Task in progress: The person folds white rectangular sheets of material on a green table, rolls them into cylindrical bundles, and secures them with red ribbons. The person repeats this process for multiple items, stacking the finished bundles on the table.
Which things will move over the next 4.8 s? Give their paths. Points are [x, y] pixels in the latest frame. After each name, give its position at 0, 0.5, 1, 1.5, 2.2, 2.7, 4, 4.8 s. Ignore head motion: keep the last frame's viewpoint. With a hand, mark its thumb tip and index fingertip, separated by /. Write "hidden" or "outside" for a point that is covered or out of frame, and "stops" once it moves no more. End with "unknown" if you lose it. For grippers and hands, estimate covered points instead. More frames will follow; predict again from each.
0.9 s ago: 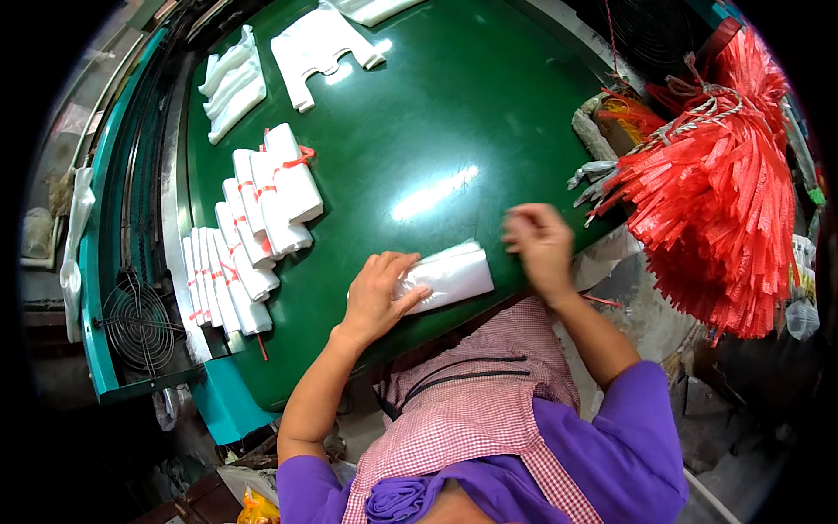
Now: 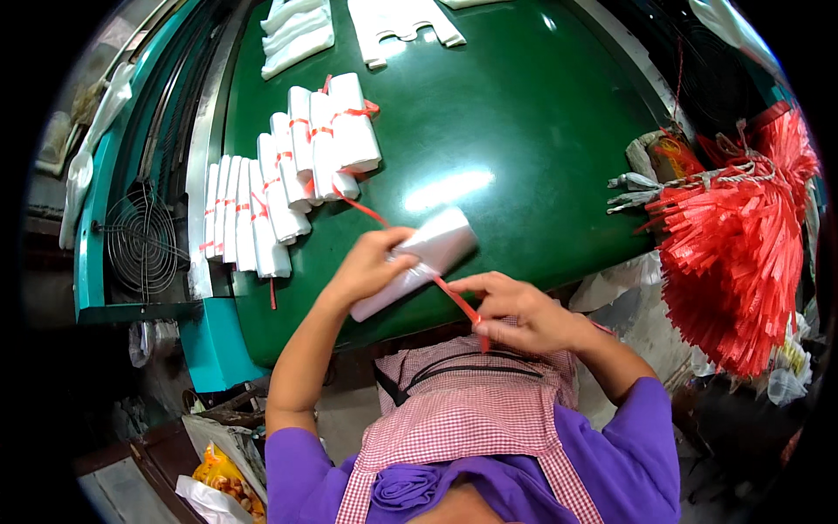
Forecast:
white plastic bag bundle: [416, 263] [439, 262] [424, 254] [407, 218] [354, 107] stops
white plastic bag bundle: [397, 16] [397, 16] [397, 16] [397, 16] [408, 25] [446, 153] [443, 211] [446, 193]
red ribbon: [443, 284] [411, 246] [417, 286] [428, 207] [363, 111] [366, 102] stops
left hand: [415, 264]/[421, 239] [424, 249]/[425, 246] [428, 291]/[429, 293] [351, 204]/[362, 207] [384, 146]/[379, 141] [429, 213]/[425, 177] [447, 276]/[452, 262] [427, 255]/[432, 233]
right hand: [480, 331]/[485, 331] [441, 295]/[448, 285] [426, 264]/[419, 257] [461, 221]/[440, 188] [422, 48]/[420, 39] [496, 237]/[491, 220] [460, 214]/[451, 183] [514, 237]/[494, 222]

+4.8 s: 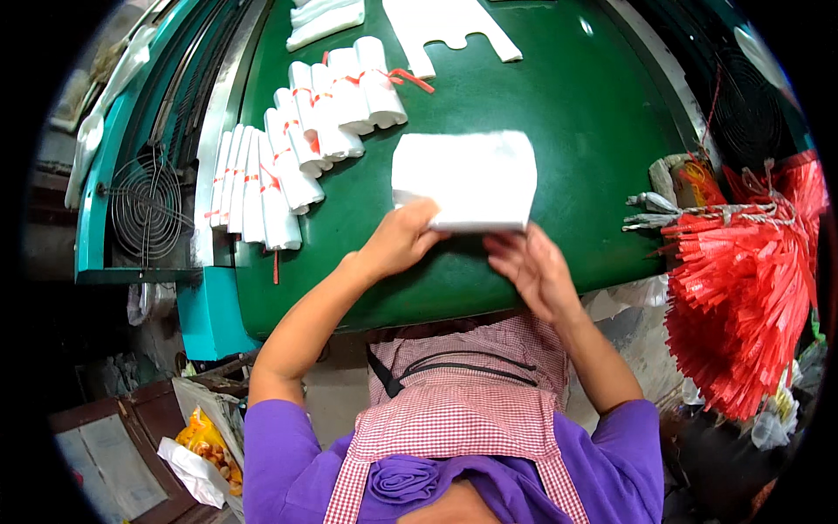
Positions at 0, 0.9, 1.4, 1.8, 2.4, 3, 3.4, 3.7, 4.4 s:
white plastic bag bundle: [465, 182] [472, 262] [491, 264] [473, 289] [434, 255] [446, 273] [440, 276] [440, 262] [386, 174]
red ribbon: hidden hidden hidden [667, 215] [468, 283] [423, 241] [427, 240] [449, 297] [345, 192]
left hand: [437, 240]/[445, 219] [442, 296]/[460, 271] [466, 265]/[469, 240] [459, 293]/[462, 270] [424, 258]/[428, 237] [444, 252]/[452, 240] [449, 253]/[442, 254] [454, 290]/[447, 283] [348, 198]/[348, 197]
right hand: [528, 237]/[509, 216] [496, 311]/[500, 271] [568, 237]/[570, 231] [634, 208]/[624, 215] [497, 323]/[503, 315] [464, 278]/[455, 267] [460, 265]/[458, 277] [458, 269]/[454, 265] [445, 185]/[424, 152]

